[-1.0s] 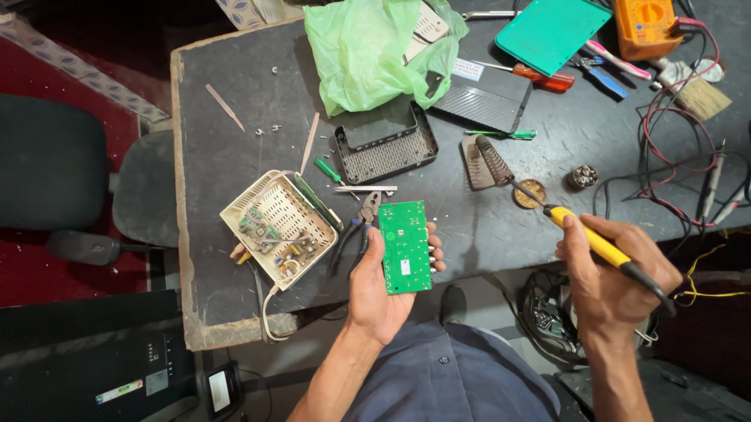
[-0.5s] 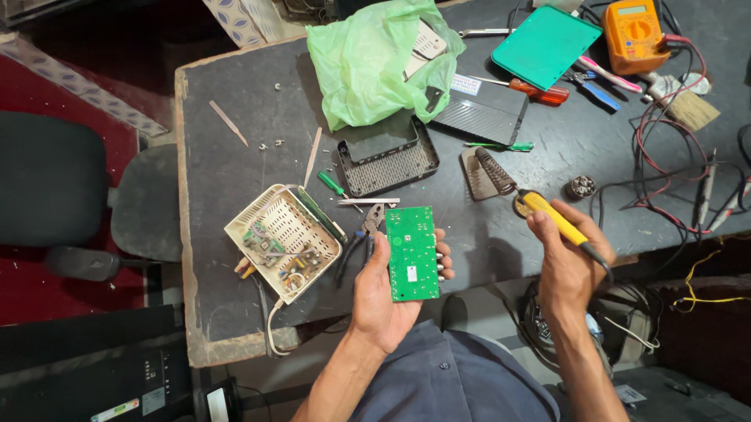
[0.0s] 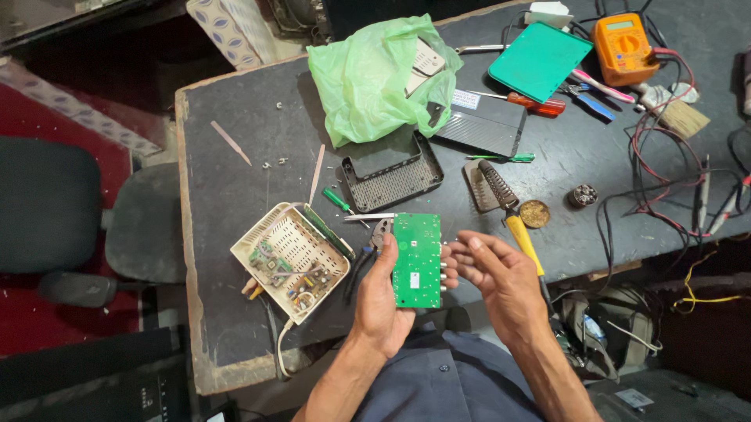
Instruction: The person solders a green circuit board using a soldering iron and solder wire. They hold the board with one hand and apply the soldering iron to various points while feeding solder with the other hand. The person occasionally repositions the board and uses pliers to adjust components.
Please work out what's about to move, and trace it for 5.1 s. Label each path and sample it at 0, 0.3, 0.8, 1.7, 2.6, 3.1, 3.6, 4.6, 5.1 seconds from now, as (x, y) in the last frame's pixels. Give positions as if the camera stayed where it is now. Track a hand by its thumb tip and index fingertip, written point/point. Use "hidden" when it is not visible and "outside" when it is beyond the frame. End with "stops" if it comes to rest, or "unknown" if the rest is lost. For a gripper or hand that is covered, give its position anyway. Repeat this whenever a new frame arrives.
green circuit board: (417, 260) (377, 271) (330, 269) (318, 226) (427, 168) (643, 16) (643, 16) (643, 16) hidden
light green plastic bag: (379, 80) (379, 80) (379, 80) (379, 80) (379, 80) (379, 80) (379, 80) (371, 99) (368, 105)
left hand: (383, 235)/(441, 245) (377, 238)/(431, 249) (358, 240)/(409, 261) (379, 269)/(362, 214) (411, 208)/(390, 159) (352, 213)/(327, 196) unknown
right hand: (480, 245)/(463, 238) (447, 225)/(438, 244) (422, 232)/(413, 256) (408, 246)/(411, 223) (574, 165)/(564, 155) (744, 131)/(729, 127) (630, 188)/(615, 183) (646, 212)/(633, 207) (605, 209)/(598, 205)

